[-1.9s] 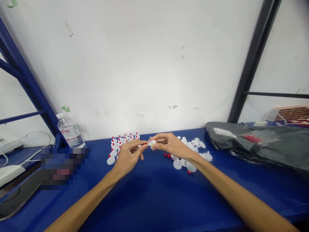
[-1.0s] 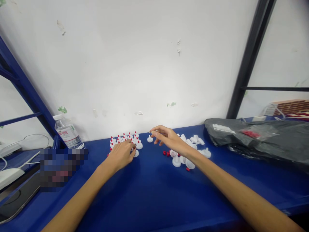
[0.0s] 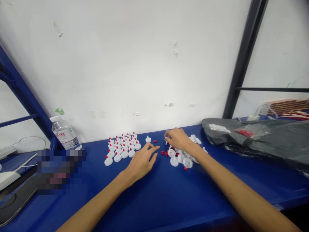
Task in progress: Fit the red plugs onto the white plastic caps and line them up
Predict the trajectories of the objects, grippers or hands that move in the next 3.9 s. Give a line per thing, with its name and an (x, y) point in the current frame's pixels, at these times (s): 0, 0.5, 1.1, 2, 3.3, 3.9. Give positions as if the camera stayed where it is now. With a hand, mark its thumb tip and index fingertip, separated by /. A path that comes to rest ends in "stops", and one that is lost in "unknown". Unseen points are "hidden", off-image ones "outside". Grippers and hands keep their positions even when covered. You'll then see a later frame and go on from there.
white plastic nozzle cap: (167, 139) (165, 140) (162, 138) (156, 143) (151, 141) (143, 152)
small red plug: hidden hidden (164, 158) (147, 143) (147, 138) (143, 147)
left hand: (157, 154)/(161, 148) (160, 155)/(163, 155) (163, 159)/(166, 159) (149, 142)/(148, 139) (147, 138)/(148, 138) (145, 148)/(146, 149)
right hand: (166, 138)/(166, 138) (165, 138)/(162, 137) (162, 135)/(160, 134) (153, 149)/(152, 141) (146, 147)/(148, 140) (154, 132)/(154, 131)

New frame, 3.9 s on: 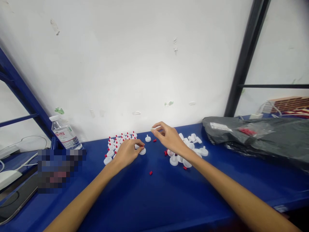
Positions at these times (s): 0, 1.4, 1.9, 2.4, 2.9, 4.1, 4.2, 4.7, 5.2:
white plastic nozzle cap: (171, 153) (171, 153) (167, 148) (162, 148) (160, 144) (153, 141) (153, 141) (152, 140) (149, 147)
small red plug: (151, 173) hidden hidden hidden (147, 139) (149, 142) (149, 142) (147, 140) (146, 142)
left hand: (144, 147)/(146, 148) (156, 175)/(152, 172) (149, 161)/(150, 164) (149, 154)/(152, 155) (145, 141)/(149, 140) (150, 144)/(151, 144) (149, 144)/(151, 144) (146, 141)/(150, 139) (146, 145)/(148, 147)
right hand: (152, 130)/(153, 129) (170, 153)/(172, 151) (167, 149)/(168, 147) (162, 152)/(162, 147) (161, 150)/(157, 143) (154, 147)/(153, 138) (154, 147)/(153, 138) (151, 139)/(151, 136) (154, 131)/(154, 131)

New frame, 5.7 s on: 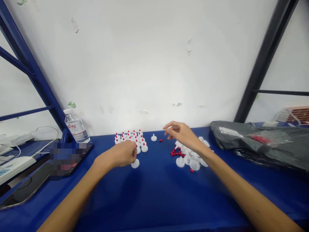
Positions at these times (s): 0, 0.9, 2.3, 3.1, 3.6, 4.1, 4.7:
white plastic nozzle cap: (135, 164) (113, 163) stops
white plastic nozzle cap: (154, 138) (154, 138) (169, 132) (171, 135) (169, 135) (160, 139) (158, 140)
small red plug: (161, 140) (161, 140) (161, 140) (157, 134) (154, 129) (151, 134) (153, 138)
left hand: (131, 160)/(132, 165) (126, 142)/(119, 145) (165, 128)/(165, 133) (160, 140)/(162, 140) (151, 130)/(154, 129) (154, 135)/(153, 135) (154, 137)/(154, 137)
right hand: (165, 130)/(164, 131) (168, 131)/(165, 132) (169, 135)/(168, 130) (171, 137)/(169, 131) (168, 137)/(168, 125) (159, 142)/(158, 135) (157, 144)/(154, 136)

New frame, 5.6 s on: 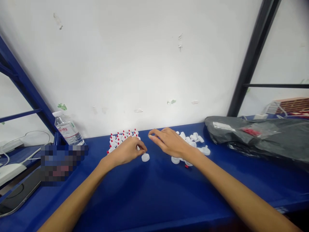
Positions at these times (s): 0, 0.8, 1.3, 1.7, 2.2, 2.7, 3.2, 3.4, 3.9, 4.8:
white plastic nozzle cap: (145, 157) (119, 160) stops
white plastic nozzle cap: hidden hidden hidden (174, 138) (173, 138) (162, 138) (157, 142) (153, 146) (152, 145) (126, 159)
small red plug: (144, 152) hidden hidden hidden (115, 155) stops
small red plug: (158, 138) (158, 138) (158, 138) (158, 138) (149, 138) (138, 137) (143, 144) (146, 146) (147, 145) hidden
left hand: (144, 151)/(149, 154) (113, 158)/(117, 159) (120, 153)/(120, 154) (155, 139)/(157, 137) (158, 138)/(159, 139) (138, 137)/(140, 135) (143, 145)/(146, 142) (146, 147)/(149, 146) (146, 146)/(149, 146) (122, 155)/(126, 158)
right hand: (151, 138)/(149, 137) (156, 132)/(159, 139) (167, 126)/(168, 132) (176, 142)/(165, 138) (173, 144)/(167, 138) (160, 144)/(157, 136) (153, 149)/(149, 136) (151, 153)/(144, 137) (148, 154)/(145, 134) (151, 141)/(147, 134)

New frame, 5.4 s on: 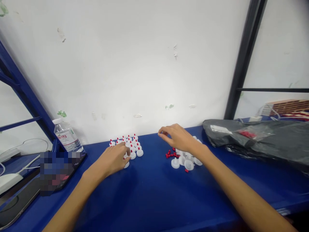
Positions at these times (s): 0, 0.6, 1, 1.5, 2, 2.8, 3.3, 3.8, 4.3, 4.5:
white plastic nozzle cap: hidden (176, 142) (175, 143) (161, 145) (156, 161) (154, 161) (153, 164) (148, 162) (134, 161) (134, 161)
small red plug: hidden (168, 155) (169, 155) (146, 142) (148, 146) (154, 155) (154, 158) (148, 156) (142, 156) (140, 156)
left hand: (128, 156)/(129, 157) (164, 158)/(168, 154) (168, 156)/(170, 157) (147, 142)/(148, 142) (149, 147)/(150, 147) (154, 156)/(156, 156) (155, 159)/(157, 160) (147, 156)/(150, 156) (129, 158)/(134, 159) (132, 155)/(135, 157)
right hand: (160, 135)/(159, 136) (179, 143)/(178, 142) (182, 144)/(180, 147) (163, 140)/(160, 139) (156, 158)/(153, 156) (154, 165)/(157, 160) (158, 165)/(156, 157) (157, 154)/(160, 152) (160, 145)/(162, 146) (163, 145)/(165, 146)

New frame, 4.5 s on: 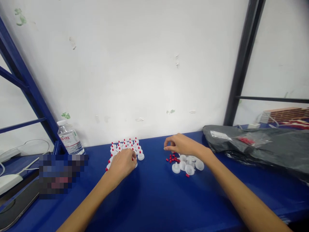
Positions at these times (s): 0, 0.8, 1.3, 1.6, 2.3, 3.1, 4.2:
white plastic nozzle cap: (176, 168) (171, 159) (170, 158) (165, 163) (159, 167) (160, 169) (147, 164)
small red plug: (142, 160) (133, 160) stops
small red plug: hidden (168, 164) (164, 162) (162, 160) (160, 160) (161, 162) (146, 159)
left hand: (133, 159)/(136, 160) (167, 164)/(169, 163) (165, 168)/(166, 168) (159, 164)/(162, 163) (159, 158)/(162, 160) (160, 163)/(164, 163) (145, 160)/(148, 161)
right hand: (165, 150)/(166, 150) (169, 156)/(174, 156) (169, 157)/(173, 156) (163, 163)/(168, 161) (159, 149)/(164, 150) stops

